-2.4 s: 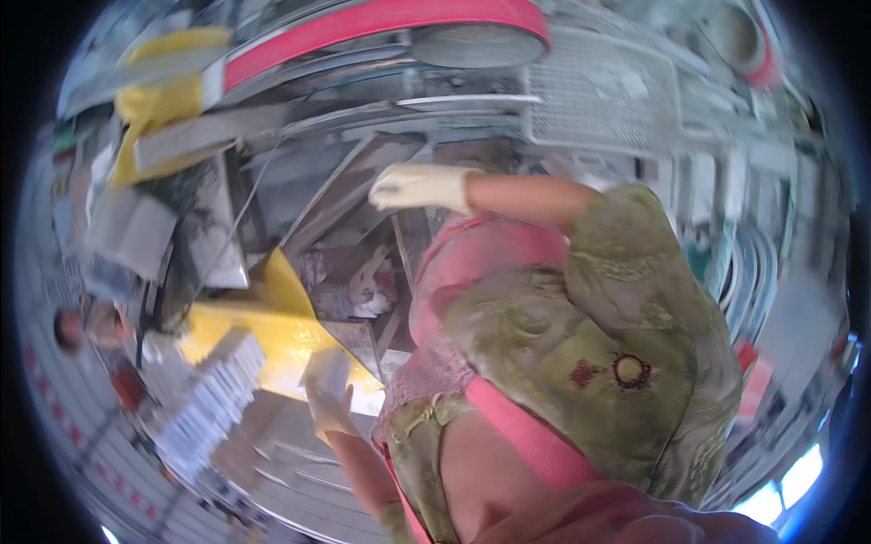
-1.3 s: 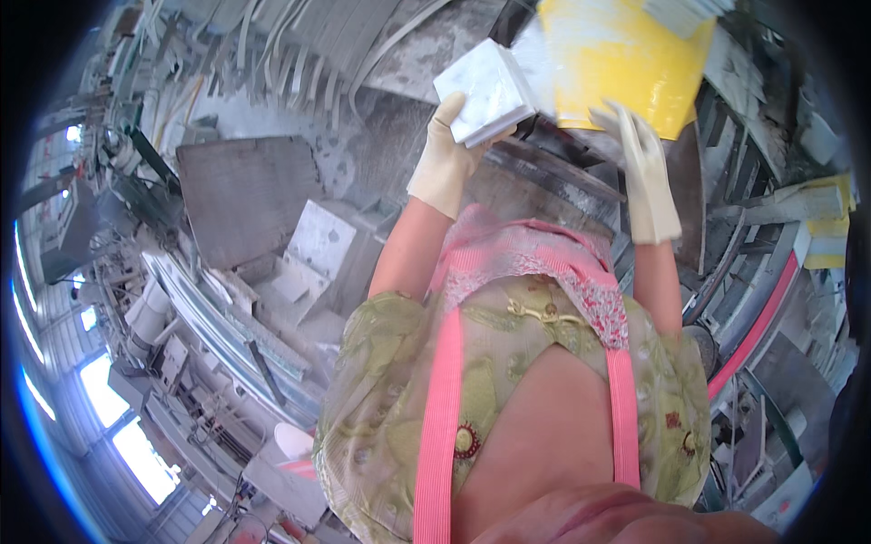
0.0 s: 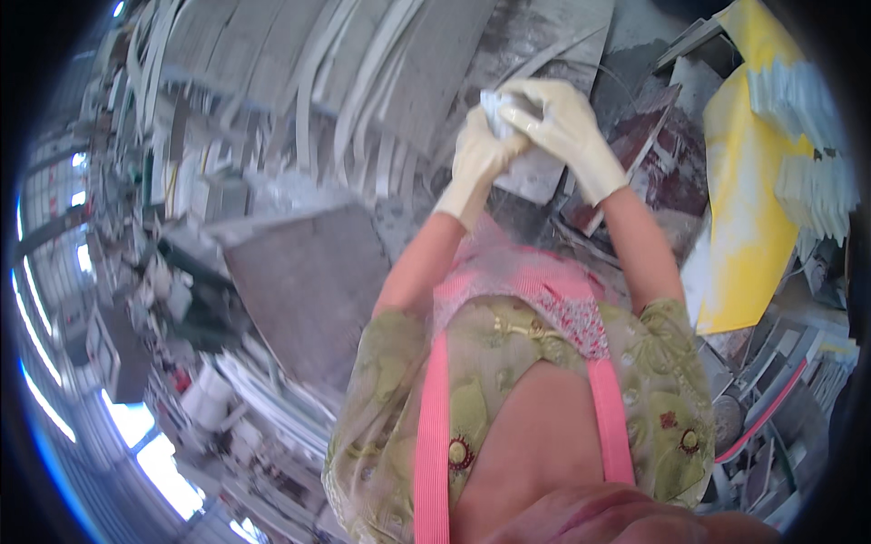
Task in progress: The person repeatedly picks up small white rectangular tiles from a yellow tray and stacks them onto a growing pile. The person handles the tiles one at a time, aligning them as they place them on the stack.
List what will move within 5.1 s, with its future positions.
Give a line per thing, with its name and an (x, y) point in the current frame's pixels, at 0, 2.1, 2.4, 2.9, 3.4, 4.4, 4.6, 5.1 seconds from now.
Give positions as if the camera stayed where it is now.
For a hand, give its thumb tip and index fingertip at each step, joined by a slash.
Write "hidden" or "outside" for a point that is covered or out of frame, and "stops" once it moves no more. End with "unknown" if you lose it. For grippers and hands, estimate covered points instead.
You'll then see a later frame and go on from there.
stack of white square tiles: (499, 114) outside outside outside outside outside outside outside
left hand: (532, 137)/(483, 113) outside outside outside outside outside outside outside

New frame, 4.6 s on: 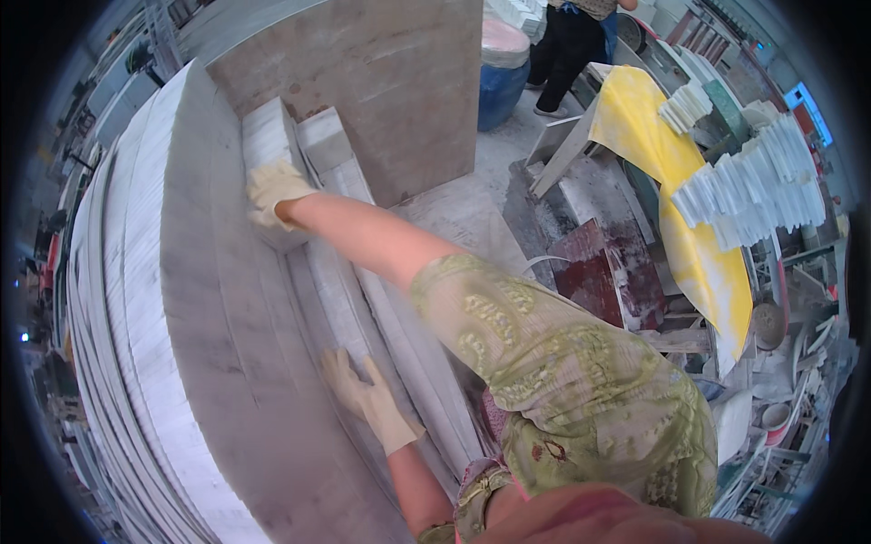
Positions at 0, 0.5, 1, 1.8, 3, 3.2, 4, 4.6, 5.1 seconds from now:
stack of white square tiles: (279, 226) (281, 187) stops
bunch of white square tiles: hidden hidden hidden hidden (725, 388) (725, 388) (722, 398) (721, 403) (759, 391)
left hand: (363, 358)/(341, 352) (352, 353)/(333, 349) (456, 452)/(458, 438) (625, 417)/(617, 412) (749, 375)/(745, 375) (725, 384)/(724, 372) (716, 401)/(723, 386) (715, 406)/(726, 396) (760, 378)/(753, 397)
right hand: (256, 219)/(255, 199) (298, 229)/(293, 221) (629, 374)/(628, 367) (678, 386)/(671, 398) (753, 456)/(750, 463) (747, 459)/(746, 464) (743, 473)/(744, 476) (741, 471)/(744, 470) (742, 464)/(749, 458)

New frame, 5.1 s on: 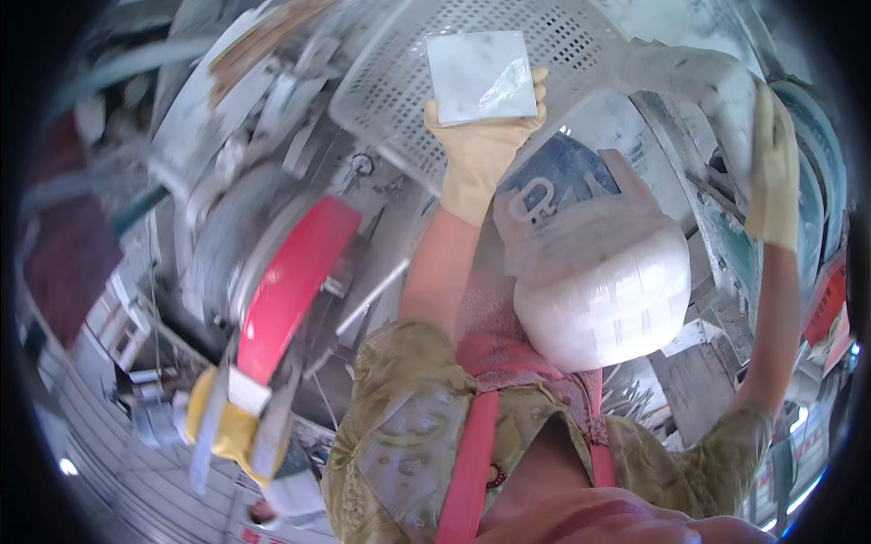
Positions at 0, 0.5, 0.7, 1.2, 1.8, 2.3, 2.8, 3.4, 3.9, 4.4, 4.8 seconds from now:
bunch of white square tiles: (480, 78) (427, 465) (434, 491) (401, 498) (390, 489) (403, 476) (468, 473) (469, 468) (463, 477) (455, 478) (448, 482)
white square tile: hidden hidden hidden hidden hidden hidden hidden (250, 352) (254, 403) (434, 471) (443, 472)
left hand: (426, 97)/(502, 51) (391, 474)/(428, 420) (432, 505)/(432, 458) (404, 504)/(392, 488) (384, 492)/(387, 474) (403, 474)/(400, 459) (460, 475)/(467, 467) (460, 469)/(470, 464) (452, 470)/(459, 461) (446, 475)/(445, 464) (440, 476)/(443, 469)
right hand: (763, 126)/(759, 82) (465, 451)/(412, 407) (438, 487)/(394, 467) (388, 495)/(372, 481) (373, 483)/(368, 474) (383, 471)/(377, 469) (270, 318)/(241, 345) (263, 339)/(245, 365) (269, 410)/(253, 393) (438, 477)/(428, 472) (455, 463)/(440, 458)

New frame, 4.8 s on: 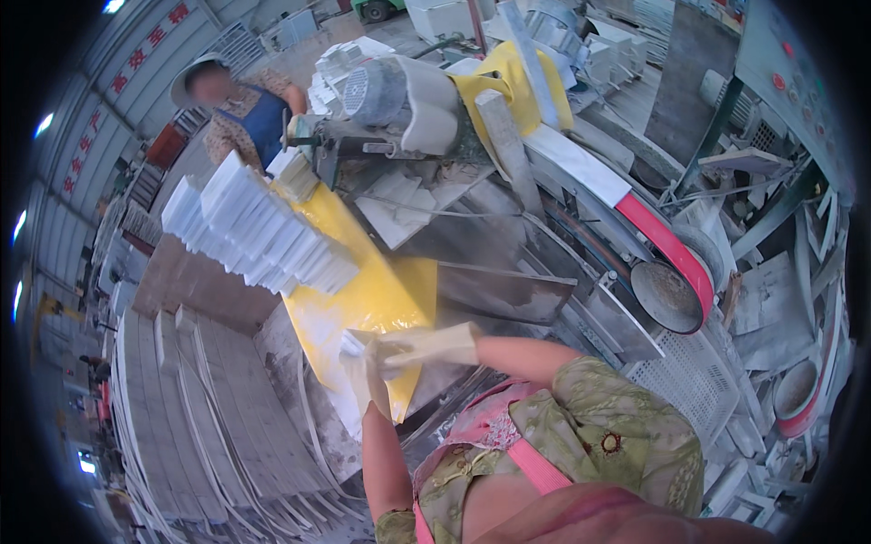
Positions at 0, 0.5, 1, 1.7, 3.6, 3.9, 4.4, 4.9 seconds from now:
bunch of white square tiles: (362, 352) (360, 360) (351, 378) (355, 364) (359, 359) (363, 355) (366, 353) (360, 363)
white square tile: hidden hidden (538, 148) (578, 174) (605, 193) (411, 296) hidden hidden
left hand: (374, 341)/(362, 341) (359, 350)/(343, 350) (344, 368)/(328, 369) (351, 350)/(336, 348) (354, 346)/(340, 343) (360, 340)/(347, 341) (369, 336)/(340, 344) (360, 346)/(328, 349)
right hand: (391, 366)/(378, 339) (581, 184)/(581, 173) (532, 166)/(534, 147) (572, 191)/(569, 170) (592, 202)/(590, 206) (404, 302)/(397, 294) (404, 353)/(388, 334) (619, 234)/(599, 195)

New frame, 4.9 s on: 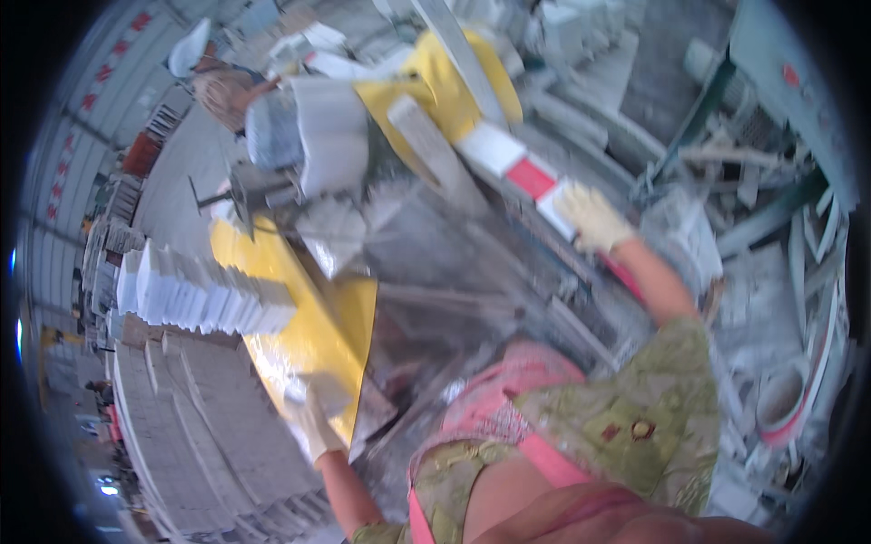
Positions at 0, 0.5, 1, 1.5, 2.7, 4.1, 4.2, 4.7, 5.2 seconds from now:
white square tile: (562, 207) (504, 208) (296, 392) hidden hidden hidden hidden hidden hidden
white square tile: hidden hidden (502, 163) (508, 159) (500, 156) (505, 163) (504, 163) (504, 167) (489, 148)
right hand: (581, 243)/(557, 200) (504, 208)/(505, 215) (318, 399)/(305, 378) (472, 175)/(476, 164) (511, 182)/(513, 158) (522, 170)/(507, 151) (523, 174)/(506, 153) (521, 181)/(505, 155) (495, 156)/(493, 148)

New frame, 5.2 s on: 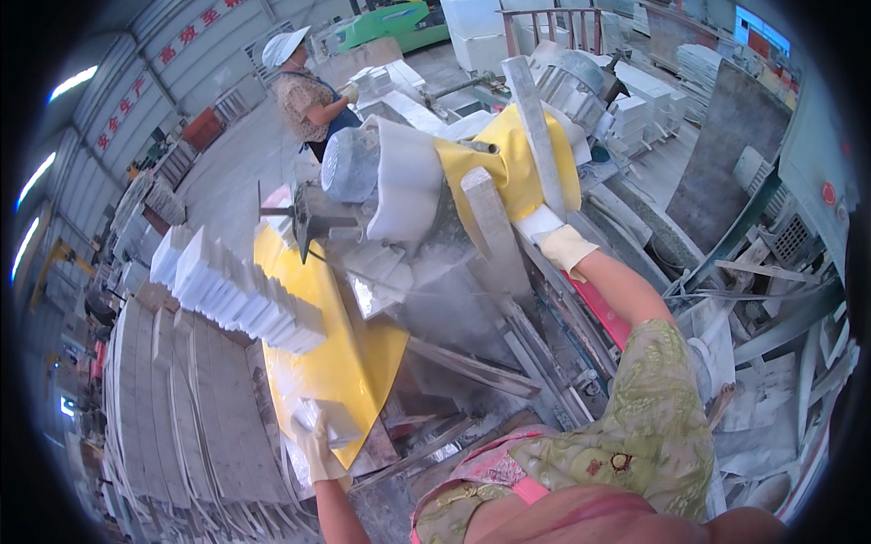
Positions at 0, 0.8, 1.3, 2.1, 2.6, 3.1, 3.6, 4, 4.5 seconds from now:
bunch of white square tiles: (324, 423) (331, 406) (334, 406) (332, 422) (330, 418) (334, 406) (331, 404) (328, 411) (275, 497)
white square tile: (546, 234) (349, 392) (364, 414) hidden hidden hidden hidden hidden hidden
left hand: (322, 410)/(293, 407) (333, 398)/(313, 401) (356, 407)/(298, 410) (319, 439)/(311, 448) (321, 434)/(312, 440) (344, 408)/(290, 407) (346, 410)/(318, 407) (337, 423)/(315, 418) (281, 499)/(263, 495)
right hand: (547, 241)/(548, 233) (349, 404)/(353, 391) (371, 451)/(368, 402) (323, 379)/(317, 378) (317, 392)/(313, 398) (312, 383)/(311, 391) (317, 385)/(315, 394) (311, 393)/(310, 388) (276, 411)/(276, 401)

